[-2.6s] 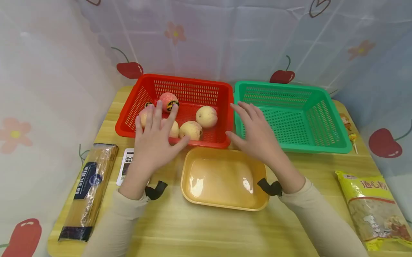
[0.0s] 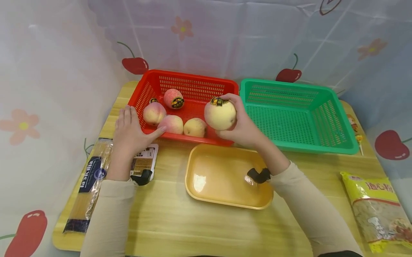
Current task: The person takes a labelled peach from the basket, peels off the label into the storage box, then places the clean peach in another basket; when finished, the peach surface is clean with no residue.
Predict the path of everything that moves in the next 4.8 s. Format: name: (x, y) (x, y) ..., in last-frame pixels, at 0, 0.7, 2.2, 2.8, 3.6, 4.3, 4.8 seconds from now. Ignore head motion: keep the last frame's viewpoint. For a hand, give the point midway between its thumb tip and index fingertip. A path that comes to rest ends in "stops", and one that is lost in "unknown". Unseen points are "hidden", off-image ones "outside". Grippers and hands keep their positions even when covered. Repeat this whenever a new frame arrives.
yellow peach with pink blush: (220, 114) (230, 123) (240, 139) (242, 140) (248, 143) (268, 144) (272, 145)
black and gold sticker label: (218, 102) (230, 112) (235, 134) (237, 138) (241, 142) (232, 173) (233, 184)
right hand: (220, 115) (228, 120) (234, 137) (236, 139) (241, 143) (262, 144) (266, 145)

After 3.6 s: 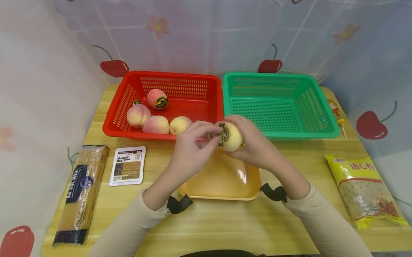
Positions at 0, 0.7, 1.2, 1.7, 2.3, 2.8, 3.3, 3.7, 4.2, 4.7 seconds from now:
yellow peach with pink blush: (229, 136) (249, 136) (253, 136) (256, 135) (265, 129) (279, 117) (292, 106) (291, 107) (290, 110) (289, 110)
black and gold sticker label: (223, 136) (219, 168) (222, 179) stops
left hand: (222, 136) (220, 169) (224, 177) (224, 172) (224, 134) (234, 123) (235, 123) unknown
right hand: (225, 137) (246, 137) (250, 137) (253, 135) (262, 128) (276, 117) (290, 105) stops

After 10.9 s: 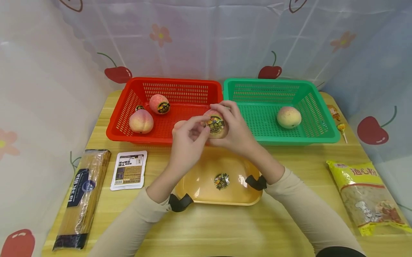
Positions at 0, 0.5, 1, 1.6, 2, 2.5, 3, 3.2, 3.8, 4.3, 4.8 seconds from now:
speckled yellow-pink peach: (214, 124) (214, 125) (225, 122) (239, 124) (244, 125) (254, 124) (269, 116) (270, 113) (266, 113) (264, 113) (267, 113)
black and gold sticker label: (215, 125) (215, 127) (213, 133) (213, 175) (213, 180) stops
left hand: (212, 125) (213, 125) (212, 132) (215, 173) (215, 178) (217, 168) (227, 132) (231, 128) (237, 129) (236, 129) (229, 128)
right hand: (209, 125) (209, 126) (221, 122) (235, 122) (239, 123) (249, 121) (265, 112) (268, 109) (265, 109) (263, 109) (261, 103)

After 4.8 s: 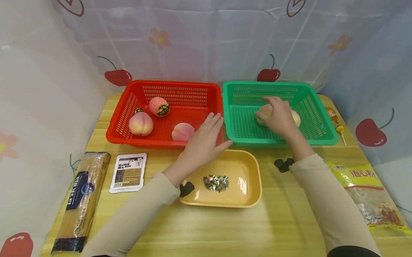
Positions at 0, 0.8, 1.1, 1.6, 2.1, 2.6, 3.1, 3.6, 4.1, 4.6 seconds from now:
pale pink peach: (183, 132) (183, 132) (183, 132) (178, 132) (179, 124) (187, 120) (196, 117) (202, 119) (203, 122) (202, 124)
black and gold sticker label: hidden hidden hidden hidden (189, 118) (194, 114) (198, 114) (204, 116) (201, 120) (201, 122)
left hand: (228, 130) (134, 126) (133, 126) unknown
right hand: (260, 105) (193, 122) (184, 127) (180, 131) (181, 124) (185, 119) (192, 118) (198, 119) (198, 122) (199, 123)

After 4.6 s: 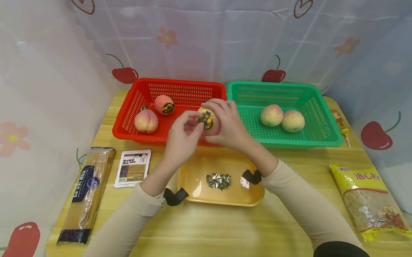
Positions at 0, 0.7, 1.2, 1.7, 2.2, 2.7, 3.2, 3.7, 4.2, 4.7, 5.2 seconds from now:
pale pink peach: (208, 121) (207, 122) (207, 123) (215, 121) (232, 120) (239, 123) (258, 119) (260, 110) (248, 111) (247, 112) (248, 109)
black and gold sticker label: (207, 120) (206, 121) (206, 122) (208, 130) (209, 162) (210, 177) stops
left hand: (205, 121) (203, 121) (206, 123) (209, 128) (211, 163) (211, 177) (219, 158) (232, 131) (237, 130) stops
right hand: (204, 121) (204, 122) (204, 123) (212, 121) (227, 119) (234, 122) (255, 117) (257, 109) (247, 111) (247, 111) (247, 104)

